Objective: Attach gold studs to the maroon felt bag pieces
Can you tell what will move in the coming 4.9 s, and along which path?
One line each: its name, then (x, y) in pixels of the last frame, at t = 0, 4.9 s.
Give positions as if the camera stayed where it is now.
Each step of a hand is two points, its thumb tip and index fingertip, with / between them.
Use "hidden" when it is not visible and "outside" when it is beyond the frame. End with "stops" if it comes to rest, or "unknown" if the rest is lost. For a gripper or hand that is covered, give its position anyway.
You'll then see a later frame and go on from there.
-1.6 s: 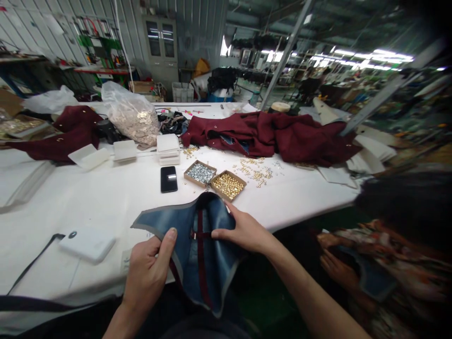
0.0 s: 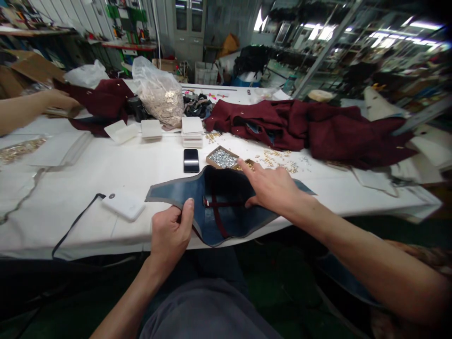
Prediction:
maroon felt bag with blue lining: (220, 207) (214, 197)
left hand: (192, 203)/(180, 229) (197, 212)/(203, 211)
right hand: (246, 198)/(241, 159) (242, 217)/(214, 203)

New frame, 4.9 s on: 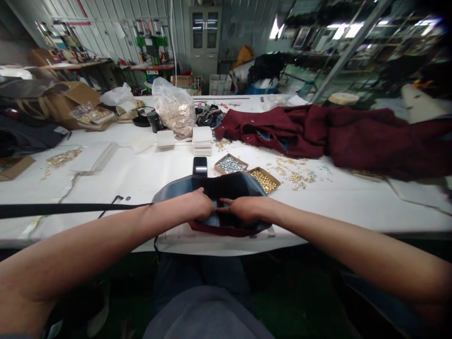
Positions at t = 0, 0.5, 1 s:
maroon felt bag with blue lining: (219, 204) (218, 212) (225, 218)
left hand: (202, 218)/(208, 217) (194, 233)/(211, 215) (204, 233)/(208, 215)
right hand: (247, 226)/(219, 210) (249, 229)/(226, 210) (252, 243)/(229, 216)

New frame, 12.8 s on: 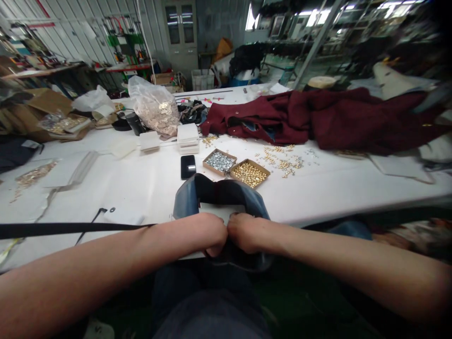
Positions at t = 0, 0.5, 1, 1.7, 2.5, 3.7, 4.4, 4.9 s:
maroon felt bag with blue lining: (222, 218) (223, 214) (232, 220) (228, 218) (217, 220) stops
white rectangular stiffener board: (219, 215) (223, 217) (228, 219) (227, 219) (223, 220) (213, 213) stops
right hand: (248, 246)/(237, 245) (246, 221)/(236, 220) (253, 216)/(249, 210) (244, 214)/(247, 209) (245, 203)/(243, 186) (227, 154)/(226, 151) (219, 163)/(218, 160) (220, 158)/(218, 156)

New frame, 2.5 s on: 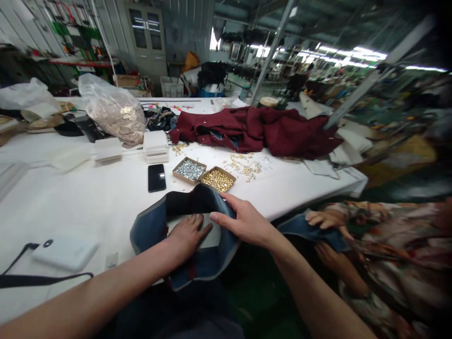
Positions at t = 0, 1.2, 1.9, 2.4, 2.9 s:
white rectangular stiffener board: (194, 232) (184, 226) stops
left hand: (199, 244)/(211, 224) (198, 243)/(198, 238) (198, 242)/(201, 233) unknown
right hand: (212, 214)/(211, 196) (196, 163)/(195, 160) (189, 171)/(188, 169) (190, 166)/(188, 164) (192, 159)/(191, 161)

